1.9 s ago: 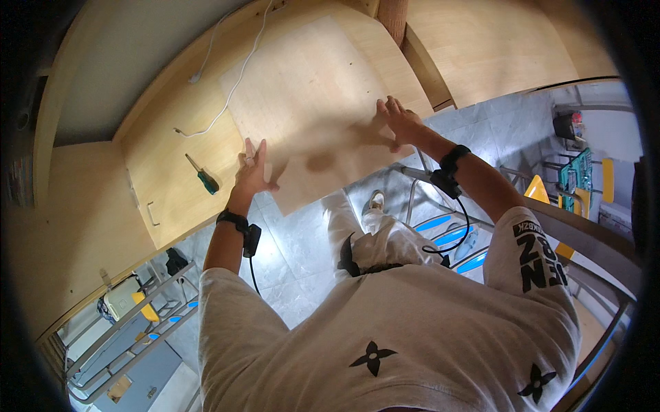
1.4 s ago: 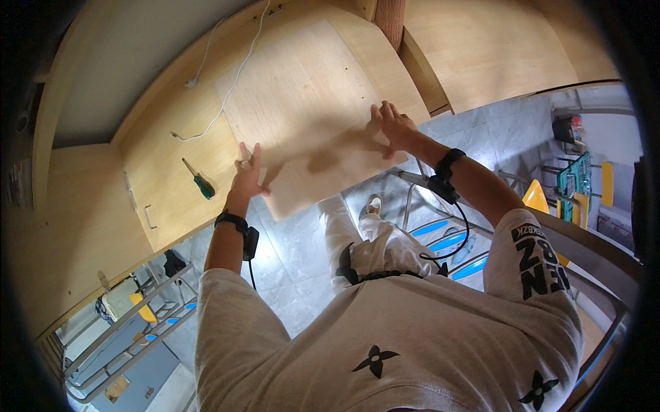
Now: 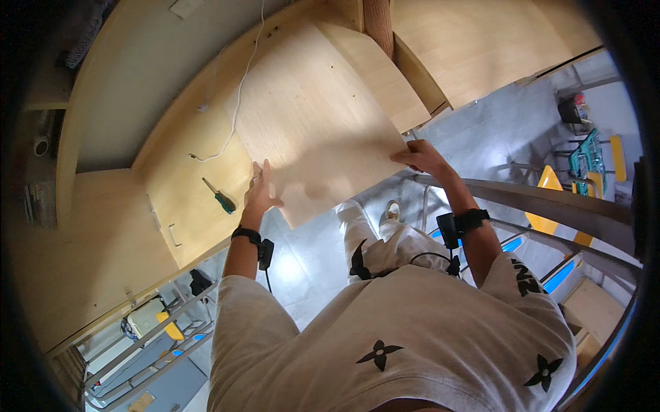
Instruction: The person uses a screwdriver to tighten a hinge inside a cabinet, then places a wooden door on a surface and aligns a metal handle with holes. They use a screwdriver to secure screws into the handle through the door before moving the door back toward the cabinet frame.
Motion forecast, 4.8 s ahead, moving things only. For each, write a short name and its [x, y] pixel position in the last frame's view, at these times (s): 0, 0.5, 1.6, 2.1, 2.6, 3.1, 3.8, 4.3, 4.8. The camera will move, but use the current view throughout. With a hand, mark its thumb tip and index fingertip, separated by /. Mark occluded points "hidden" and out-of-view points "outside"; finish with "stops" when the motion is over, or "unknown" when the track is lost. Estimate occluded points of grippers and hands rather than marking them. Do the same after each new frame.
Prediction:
light wooden cabinet door: [315, 124] [299, 126] [299, 127] [282, 114] stops
silver U-shaped metal handle: hidden hidden [255, 41] [261, 44] [281, 64] [277, 137] [291, 138] [290, 130] [269, 120]
small metal screw: hidden hidden hidden hidden hidden hidden hidden [307, 103] [292, 99]
left hand: [279, 203]/[266, 160] [279, 204]/[264, 174] [284, 212]/[277, 164] [288, 198]/[283, 163] [291, 209]/[279, 165] [277, 126]/[287, 127] [298, 125]/[305, 122] [295, 111]/[302, 113] [267, 111]/[269, 106]
right hand: [397, 155]/[404, 162] [387, 163]/[401, 160] [392, 146]/[406, 147] [284, 38]/[281, 34] [309, 70]/[310, 67] [292, 125]/[303, 128] [305, 109]/[318, 119] [305, 93]/[317, 108] [296, 89]/[297, 94]

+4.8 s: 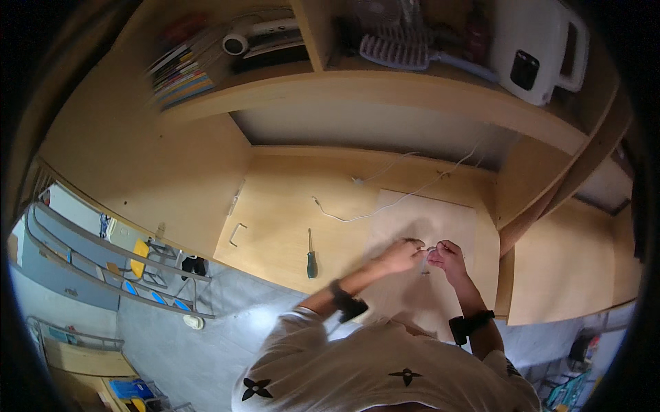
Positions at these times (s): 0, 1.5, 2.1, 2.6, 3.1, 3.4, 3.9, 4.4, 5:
silver U-shaped metal handle: [424, 262] [452, 255] [422, 259] [418, 260] [411, 259] [409, 258] [388, 253] [393, 258] [392, 247]
left hand: [420, 248]/[421, 244] [351, 137]/[349, 123] [429, 248]/[430, 252] [424, 248]/[422, 249] [406, 245]/[408, 245] [402, 245]/[404, 244] [385, 241]/[387, 241] [391, 258]/[394, 265] [396, 260]/[391, 264]
right hand: [440, 244]/[437, 248] [470, 235]/[465, 242] [437, 242]/[435, 248] [439, 252]/[438, 256] [416, 258]/[419, 273] [415, 266]/[423, 279] [402, 266]/[405, 273] [406, 274]/[409, 275] [405, 270]/[396, 265]

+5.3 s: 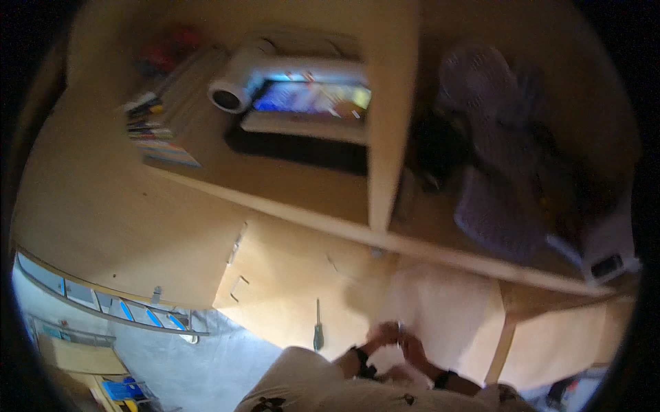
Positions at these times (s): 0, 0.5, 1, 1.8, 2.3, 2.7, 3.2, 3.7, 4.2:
light wooden cabinet door: [435, 319] [435, 319] [435, 319] [435, 319] [435, 319] [435, 319] [435, 319] [435, 330] [435, 339]
silver U-shaped metal handle: [399, 335] [392, 315] [445, 340] [449, 341] [389, 323] [356, 324] [368, 333] [362, 343] [373, 345]
small metal screw: hidden hidden [442, 356] [449, 355] [463, 350] [459, 342] [466, 347] [466, 353] hidden
left hand: [401, 333]/[398, 334] [396, 320]/[395, 320] [449, 342]/[447, 343] [454, 341]/[452, 344] [392, 322]/[393, 327] [361, 323]/[361, 324] [369, 333]/[370, 331] [369, 341]/[369, 341] [379, 346]/[376, 332]
right hand: [406, 341]/[402, 336] [404, 330]/[405, 330] [445, 351]/[441, 359] [452, 355]/[449, 357] [463, 352]/[459, 352] [461, 347]/[461, 344] [469, 350]/[466, 347] [468, 357]/[467, 356] [459, 387]/[456, 385]

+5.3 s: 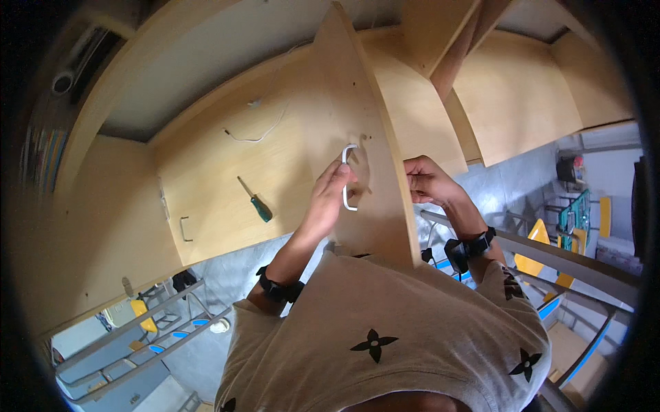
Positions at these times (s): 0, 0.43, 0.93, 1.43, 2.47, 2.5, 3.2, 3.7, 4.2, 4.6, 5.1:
light wooden cabinet door: [356, 149] [286, 167] [278, 166] [272, 157] [284, 166] [284, 166] [285, 164] [288, 164] [290, 170] [307, 165] [307, 165]
silver U-shaped metal handle: [344, 178] [270, 139] [267, 128] [269, 128] [273, 129] [273, 129] [276, 127] [271, 127] [274, 127] [290, 126] [289, 123]
left hand: [342, 166]/[352, 165] [264, 129]/[277, 137] [258, 111]/[272, 107] [247, 121]/[253, 108] [262, 112]/[277, 107] [262, 112]/[277, 108] [266, 110]/[280, 107] [262, 107]/[276, 105] [261, 107]/[276, 105] [273, 101]/[285, 101] [271, 101]/[284, 101]
right hand: [398, 180]/[392, 186] [324, 171]/[323, 181] [298, 107]/[290, 105] [273, 100]/[273, 99] [298, 86]/[297, 86] [297, 87]/[295, 87] [301, 86]/[299, 86] [299, 86]/[298, 86] [298, 83]/[295, 87] [312, 70]/[304, 69] [306, 71]/[301, 77]

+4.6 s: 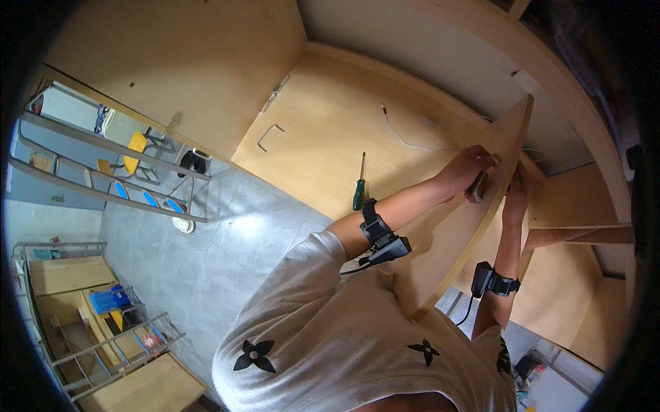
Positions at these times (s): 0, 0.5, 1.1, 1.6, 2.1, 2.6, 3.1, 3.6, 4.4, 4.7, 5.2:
light wooden cabinet door: [464, 216] [464, 215] [467, 208] [449, 191] [442, 190] [446, 195] [445, 197] [451, 200] [450, 204] [450, 208] [452, 214]
silver U-shaped metal handle: [481, 182] [480, 179] [469, 163] [458, 150] [457, 153] [456, 156] [459, 158] [473, 161] [465, 153] [469, 154] [471, 163]
left hand: [492, 159]/[492, 165] [489, 156]/[491, 164] [492, 159]/[496, 167] [469, 142]/[476, 145] [463, 142]/[473, 147] [465, 142]/[473, 148] [469, 144]/[476, 152] [462, 177]/[470, 164] [452, 171]/[458, 161] [453, 174]/[460, 169] [457, 176]/[464, 176]
right hand: [516, 165]/[510, 156] [515, 162]/[506, 160] [514, 171]/[514, 159] [493, 152]/[489, 152] [486, 149]/[484, 151] [493, 156]/[494, 151] [490, 152]/[489, 149] [470, 202]/[464, 191] [476, 204]/[474, 199] [472, 204]/[472, 199] [479, 203]/[476, 202]

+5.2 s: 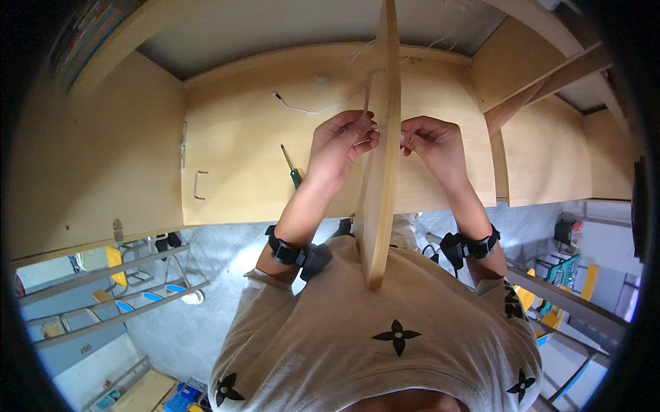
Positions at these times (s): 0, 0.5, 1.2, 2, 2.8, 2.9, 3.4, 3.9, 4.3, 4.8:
light wooden cabinet door: [379, 160] [380, 158] [380, 158] [379, 157] [378, 158] [379, 158] [372, 152] [378, 145] [379, 151] [373, 148]
silver U-shaped metal handle: [368, 99] [363, 98] [363, 97] [357, 97] [352, 97] [350, 98] [349, 97] [368, 93] [369, 95] [363, 96]
left hand: [361, 121]/[370, 115] [361, 119]/[371, 117] [362, 122]/[370, 117] [365, 123]/[367, 118] [366, 124]/[367, 121] [366, 123]/[368, 120] [360, 123]/[362, 117] [361, 126]/[365, 118] [364, 124]/[372, 120] [301, 175]/[287, 178]
right hand: [400, 132]/[398, 132] [399, 129]/[398, 128] [399, 130]/[398, 129] [398, 128]/[395, 131] [396, 128]/[397, 129] [396, 127]/[395, 129] [391, 131]/[393, 127] [396, 133]/[394, 126] [410, 127]/[404, 119] [405, 138]/[398, 113]

